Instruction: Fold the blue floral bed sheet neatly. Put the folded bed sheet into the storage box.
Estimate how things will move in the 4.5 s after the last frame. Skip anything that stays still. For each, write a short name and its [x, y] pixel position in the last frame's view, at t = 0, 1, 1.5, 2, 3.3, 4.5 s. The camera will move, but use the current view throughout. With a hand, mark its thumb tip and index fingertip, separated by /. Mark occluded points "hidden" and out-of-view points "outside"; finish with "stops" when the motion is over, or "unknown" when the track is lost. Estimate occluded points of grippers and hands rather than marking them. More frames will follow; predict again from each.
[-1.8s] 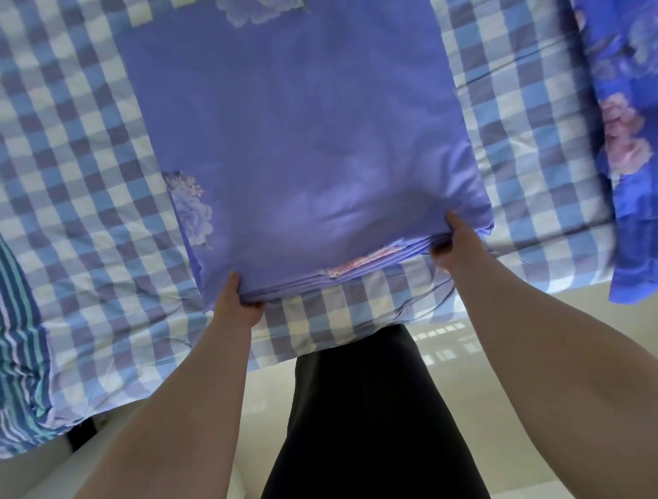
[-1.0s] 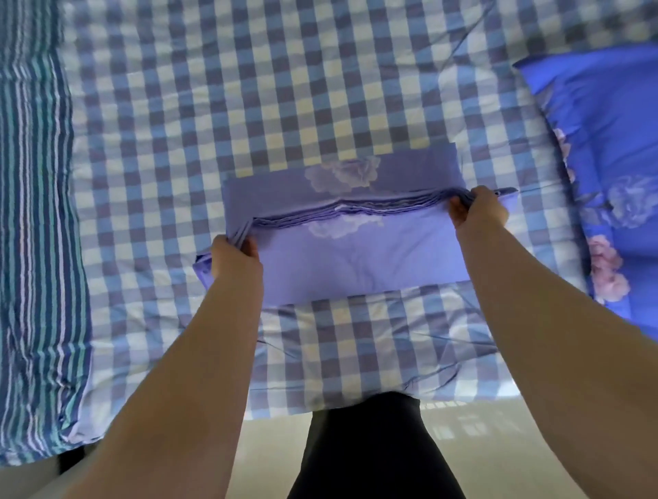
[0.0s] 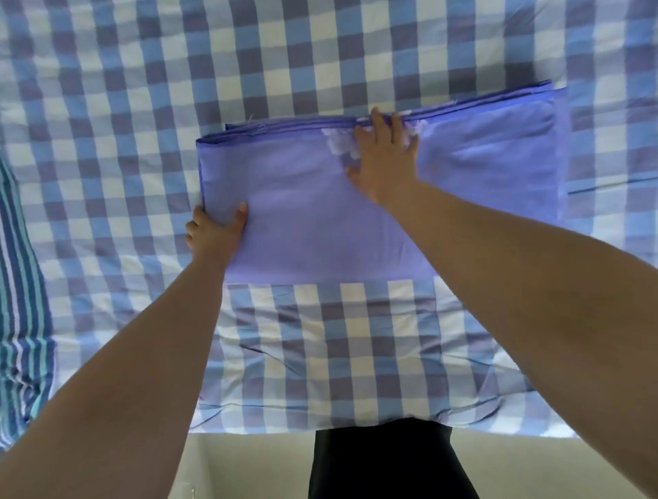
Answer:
blue floral bed sheet: [370, 206] [445, 180] [455, 182] [472, 187] outside outside
left hand: [242, 207]/[201, 213] [445, 229]/[420, 176] [377, 231]/[344, 215] [431, 271]/[384, 221] outside/[347, 384] outside
right hand: [347, 165]/[358, 129] [424, 168]/[441, 166] [385, 176]/[416, 144] [448, 224]/[437, 216] outside/[330, 441] outside

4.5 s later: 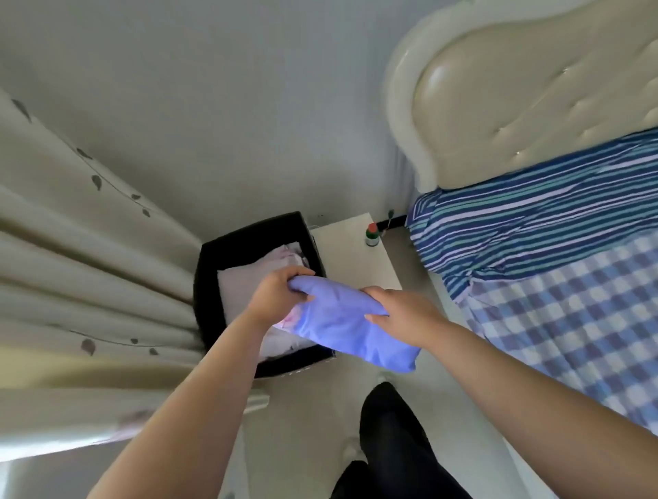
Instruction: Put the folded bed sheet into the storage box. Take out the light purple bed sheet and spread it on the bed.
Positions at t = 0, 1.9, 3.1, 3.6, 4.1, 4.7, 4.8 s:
blue floral bed sheet: [347, 321] [295, 290] [277, 326] [277, 326] [277, 326] hidden hidden
light purple floral bed sheet: [245, 288] [244, 296] [73, 201] [334, 245] outside outside outside
left hand: [305, 297]/[314, 276] [241, 320]/[256, 331] [149, 206]/[147, 199] [309, 204]/[311, 179] outside/[645, 305] outside outside
right hand: [368, 311]/[358, 292] [318, 294]/[319, 292] [288, 282]/[295, 284] [428, 282]/[421, 279] outside outside outside

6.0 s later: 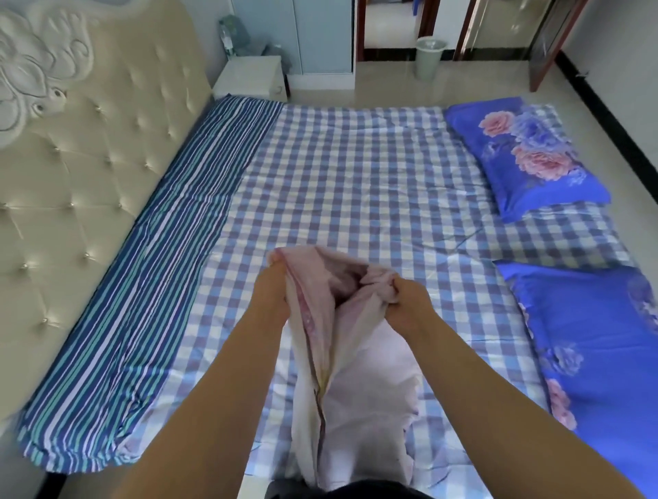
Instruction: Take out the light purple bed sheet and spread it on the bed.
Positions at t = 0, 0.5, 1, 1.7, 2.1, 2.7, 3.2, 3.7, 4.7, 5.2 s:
light purple floral bed sheet: [352, 365] [390, 342] [370, 357] [351, 293] [341, 308] [326, 321] [316, 342] [297, 343] [296, 329] [306, 331]
left hand: [284, 249]/[301, 266] [322, 212]/[343, 223] [329, 232]/[351, 237] [334, 245]/[323, 218] [220, 246]/[212, 240] [330, 179]/[333, 200] [324, 189]/[327, 212] [247, 140]/[259, 152] [343, 260]/[342, 246] unknown
right hand: [387, 283]/[376, 283] [420, 214]/[418, 209] [390, 226]/[374, 242] [358, 110]/[372, 108] [389, 247]/[405, 206] [344, 174]/[349, 164] [355, 259]/[336, 221] unknown

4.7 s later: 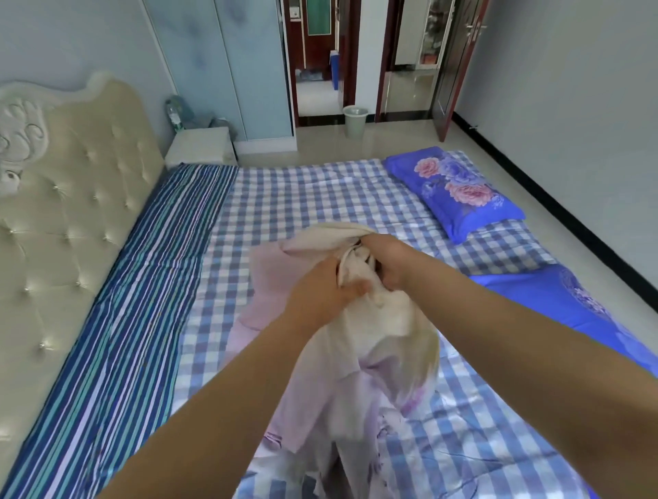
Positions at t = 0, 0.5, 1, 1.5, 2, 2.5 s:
light purple floral bed sheet: [339, 355] [347, 355] [354, 355] [372, 330] [382, 308] [402, 299]

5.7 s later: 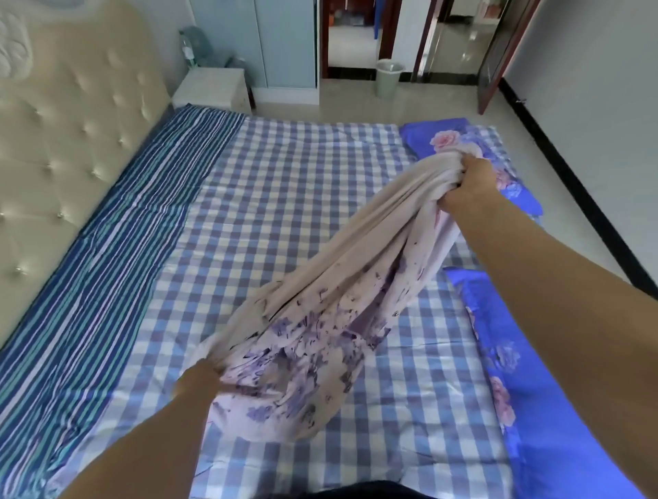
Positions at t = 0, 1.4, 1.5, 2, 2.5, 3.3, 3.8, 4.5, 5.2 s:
light purple floral bed sheet: [339, 309] [330, 318] [337, 259] [303, 250] [302, 285] [318, 265] [333, 258] [328, 260] [314, 269]
left hand: [230, 372]/[213, 364] [296, 287]/[303, 291] [315, 217]/[327, 210] [312, 272]/[304, 264] [299, 369]/[303, 362] [349, 330]/[347, 336] [335, 294]/[343, 295] [347, 321]/[347, 331] [305, 315]/[317, 315]
right hand: [449, 160]/[435, 161] [375, 212]/[384, 206] [370, 125]/[400, 108] [344, 286]/[347, 285] [360, 378]/[387, 371] [363, 315]/[361, 316] [355, 328]/[346, 335] [351, 321]/[341, 320] [356, 311]/[347, 318]

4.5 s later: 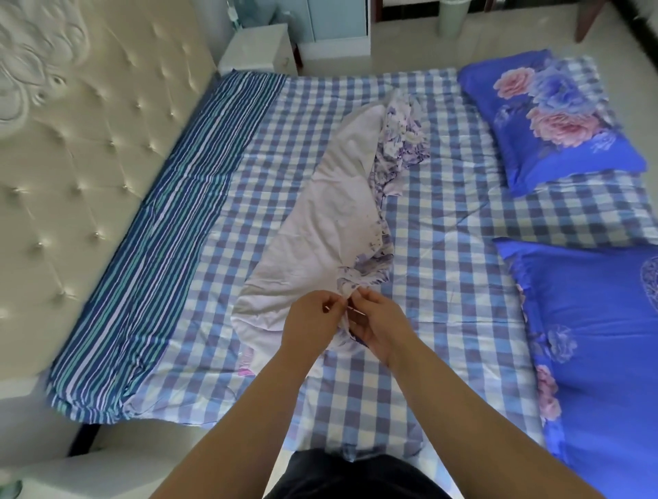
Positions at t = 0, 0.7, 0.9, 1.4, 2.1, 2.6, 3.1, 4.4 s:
light purple floral bed sheet: [327, 231] [310, 241] [310, 259] [293, 256] [263, 256] [237, 245] [233, 268] [225, 258]
left hand: [343, 296]/[344, 307] [302, 288]/[312, 288] [221, 257]/[230, 254] [242, 192]/[254, 190] [225, 230]/[236, 246] [79, 129]/[75, 144] [80, 158]/[136, 192] [48, 200]/[53, 219]
right hand: [351, 296]/[341, 295] [355, 286]/[345, 294] [414, 282]/[405, 278] [323, 287]/[334, 289] [209, 265]/[206, 268] [287, 284]/[295, 268] [239, 174]/[233, 155] [278, 180]/[275, 189]

